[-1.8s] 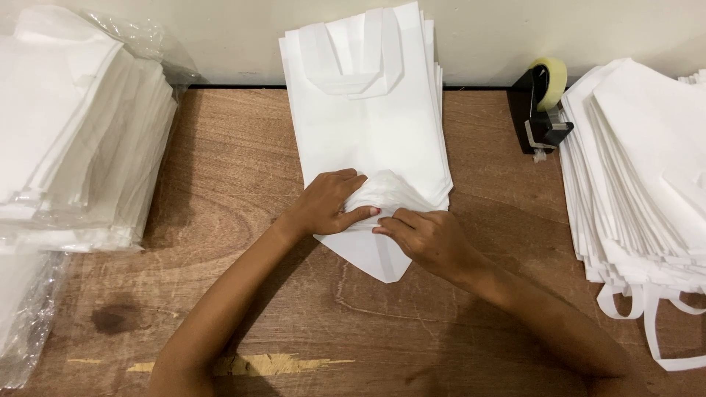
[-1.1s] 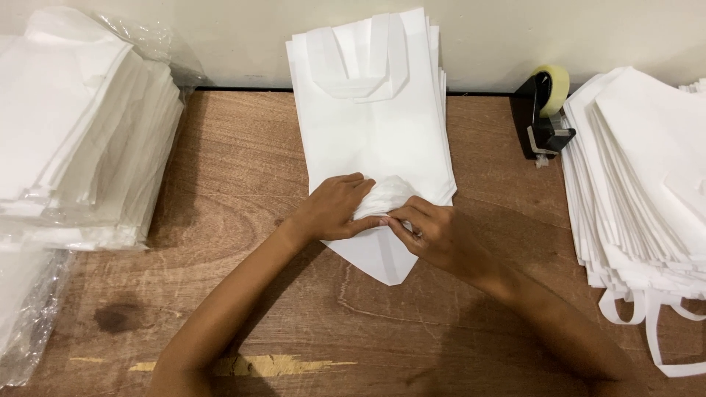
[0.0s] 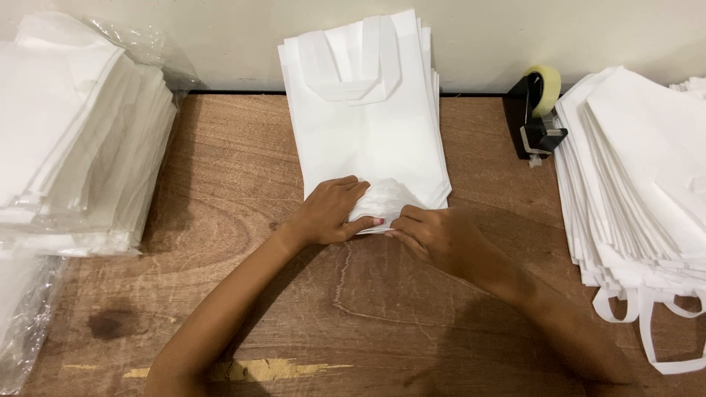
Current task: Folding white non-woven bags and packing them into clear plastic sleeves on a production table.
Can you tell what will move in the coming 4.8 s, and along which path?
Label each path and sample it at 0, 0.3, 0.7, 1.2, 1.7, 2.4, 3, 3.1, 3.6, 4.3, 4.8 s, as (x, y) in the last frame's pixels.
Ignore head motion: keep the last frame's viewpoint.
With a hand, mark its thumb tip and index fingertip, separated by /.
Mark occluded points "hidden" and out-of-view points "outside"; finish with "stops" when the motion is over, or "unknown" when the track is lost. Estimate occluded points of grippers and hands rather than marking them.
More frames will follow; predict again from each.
stack of white non-woven bags: (366, 130) (367, 130) (367, 131) (374, 148) (372, 155) (390, 167) (441, 165) (441, 164) (438, 166) (360, 198) (360, 198)
left hand: (378, 221)/(367, 200) (378, 227)/(367, 197) (381, 236)/(373, 202) (366, 288)/(380, 233) (319, 138)/(304, 132) (334, 153)/(326, 130) (392, 148)/(376, 128) (395, 145)/(377, 124) (367, 143)/(344, 121) (18, 314)/outside (24, 355)/outside
right hand: (396, 232)/(400, 233) (393, 222)/(398, 222) (392, 236)/(398, 204) (409, 270)/(403, 228) (439, 157)/(447, 137) (451, 177)/(460, 140) (503, 176)/(508, 148) (501, 175)/(504, 148) (493, 175)/(528, 139) (79, 346)/(40, 277) (27, 347)/outside

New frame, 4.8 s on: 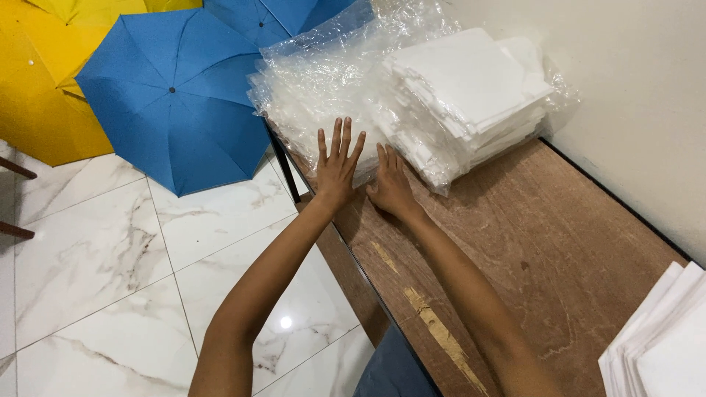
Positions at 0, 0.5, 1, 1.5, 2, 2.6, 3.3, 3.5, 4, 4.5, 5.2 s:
pile of clear plastic sleeves: (325, 94) (328, 89) (310, 101) (300, 101) (297, 103) (301, 97) (299, 93) (300, 90) (293, 79) (291, 74) (287, 86)
tall pile of white bags in plastic sleeves: (463, 99) (463, 99) (463, 99) (463, 99) (463, 99) (463, 99) (463, 99) (462, 97) (443, 80) stops
left hand: (353, 188)/(365, 132) (349, 159)/(348, 156) (330, 174)/(331, 173) (321, 167)/(343, 147) (322, 173)/(325, 166) (310, 165)/(313, 160) (311, 163)/(314, 158) (312, 162)/(315, 156) (305, 148)/(309, 141) (301, 145)/(305, 135) (293, 143)/(292, 136)
right hand: (368, 188)/(378, 144) (369, 177)/(382, 132) (371, 177)/(377, 131) (364, 178)/(348, 157) (371, 175)/(364, 147) (372, 166)/(371, 144) (502, 155)/(509, 160) (479, 141)/(493, 145) (456, 122)/(471, 124) (451, 129)/(462, 123) (326, 147)/(318, 111)

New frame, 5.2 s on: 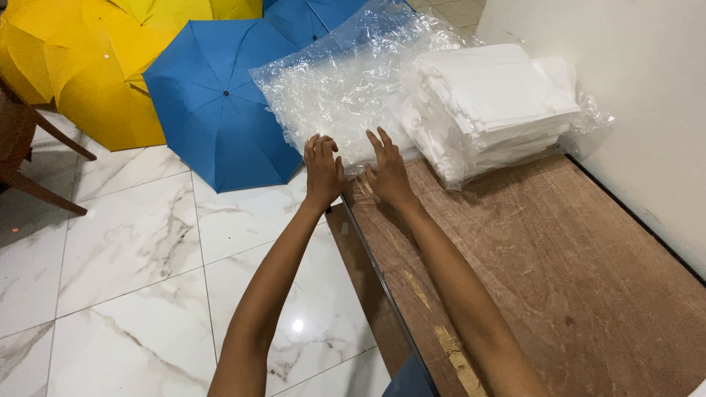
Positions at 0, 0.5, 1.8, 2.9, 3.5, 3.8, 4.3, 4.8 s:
clear plastic sleeve: hidden (336, 94) (639, 127) (601, 286) (564, 278) (568, 273) (577, 267) (563, 269)
left hand: (337, 159)/(337, 153) (351, 173)/(345, 165) (447, 126)/(449, 108) (553, 291)/(508, 247) (547, 231)/(524, 224) (544, 190)/(500, 174) (556, 174)/(536, 144) (585, 215)/(588, 189)
right hand: (369, 166)/(366, 131) (350, 163)/(348, 151) outside (659, 336)/(664, 328) (593, 280)/(618, 270) (608, 279)/(633, 267) (612, 278)/(635, 267) (598, 264)/(621, 247)

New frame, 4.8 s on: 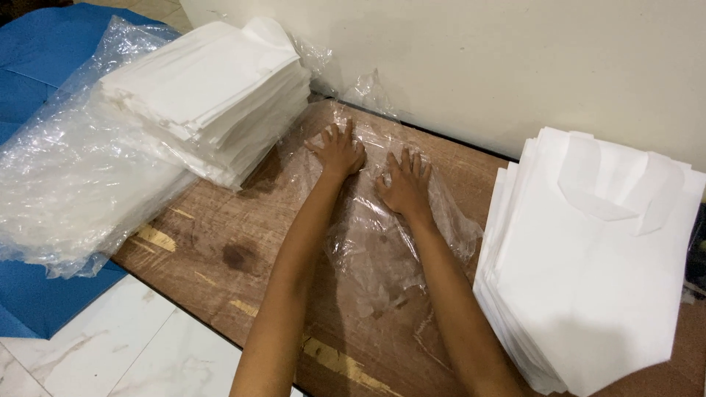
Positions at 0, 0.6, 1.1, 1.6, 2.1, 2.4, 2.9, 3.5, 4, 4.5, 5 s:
clear plastic sleeve: (370, 198) (370, 186) (368, 191) (373, 188) (364, 184) (351, 186) (356, 185) (357, 180) (359, 193) (363, 181) (366, 182)
white non-woven bag: hidden hidden hidden hidden hidden hidden hidden hidden hidden (612, 274) (563, 264)
left hand: (359, 144)/(350, 122) (352, 123)/(336, 108) (359, 128)/(353, 116) (348, 119)/(342, 103) (334, 163)/(323, 148) (321, 163)/(310, 143) (386, 196)/(387, 179) (401, 229)/(396, 188) (430, 273)/(429, 231) (414, 252)/(410, 246) (423, 238)/(419, 239)
right hand: (380, 181)/(390, 156) (372, 178)/(383, 153) (375, 179)/(385, 157) (375, 176)/(378, 157) (384, 178)/(390, 159) (388, 173)/(396, 153) (392, 167)/(402, 148) (378, 191)/(390, 180) (394, 239)/(392, 206) (524, 310)/(553, 270) (468, 323)/(469, 288)

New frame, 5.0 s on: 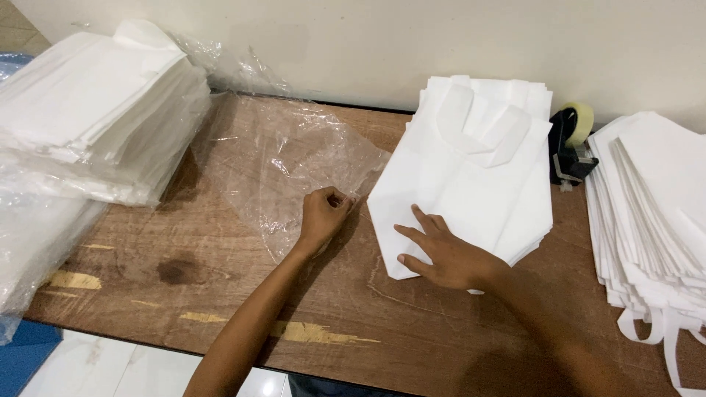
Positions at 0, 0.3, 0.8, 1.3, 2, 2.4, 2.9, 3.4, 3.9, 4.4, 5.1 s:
clear plastic sleeve: (285, 163) (283, 166) (282, 167) (285, 161) (285, 155) (288, 157) (283, 158) (281, 154) (272, 152) (273, 154) (277, 156)
white non-woven bag: (458, 182) (444, 178) (450, 174) (430, 272) (429, 268) (428, 269) (425, 259) (418, 260) (414, 255) (401, 252) (353, 211)
left hand: (351, 201)/(349, 203) (350, 196)/(345, 201) (338, 196)/(342, 191) (327, 187)/(331, 185) (316, 206)/(330, 160) (317, 204)/(330, 161) (331, 247)/(320, 176) (314, 217)/(324, 160) (303, 229)/(317, 170) (310, 216)/(325, 164) (332, 215)/(353, 186)
right hand: (399, 255)/(397, 228) (396, 240)/(364, 229) (374, 227)/(361, 220) (343, 213)/(344, 211) (357, 202)/(355, 201) (351, 198)/(357, 209) (364, 179)/(372, 193) (348, 184)/(351, 186) (344, 170)/(344, 180) (339, 195)/(344, 191) (291, 196)/(294, 168)

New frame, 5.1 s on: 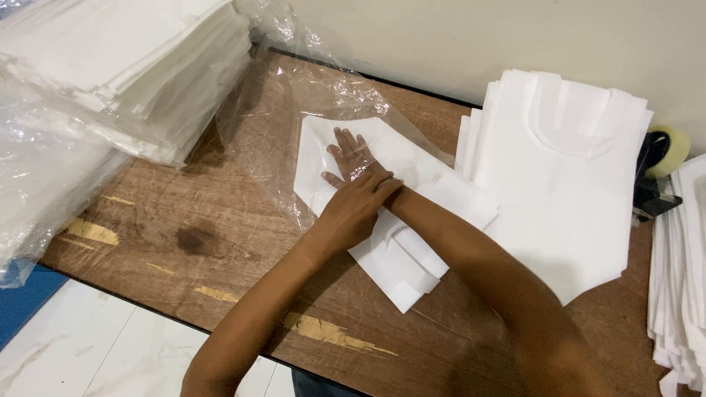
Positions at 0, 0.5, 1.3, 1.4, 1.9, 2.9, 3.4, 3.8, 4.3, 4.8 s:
clear plastic sleeve: (320, 135) (315, 130) (317, 135) (318, 138) (327, 138) (332, 144) (331, 141) (330, 143) (340, 151) (343, 148)
white non-woven bag: (388, 204) (384, 203) (346, 166) (345, 164) (325, 134) (331, 127) (322, 127) (325, 136) stops
left hand: (370, 210)/(399, 183) (355, 190)/(367, 160) (373, 196)/(381, 181) (383, 202)/(390, 187) (398, 213)/(403, 202) (363, 176)/(347, 145) (370, 179)/(354, 153) (363, 181)/(348, 154) (431, 247)/(434, 192) (454, 216)/(459, 179)
right hand: (323, 176)/(330, 145) (362, 245)/(367, 206) (371, 231)/(362, 202) (363, 230)/(359, 202) (347, 202)/(346, 174) (339, 187)/(336, 160) (335, 178)/(338, 151) (369, 221)/(364, 202) (489, 219)/(477, 192) (511, 244)/(494, 197)

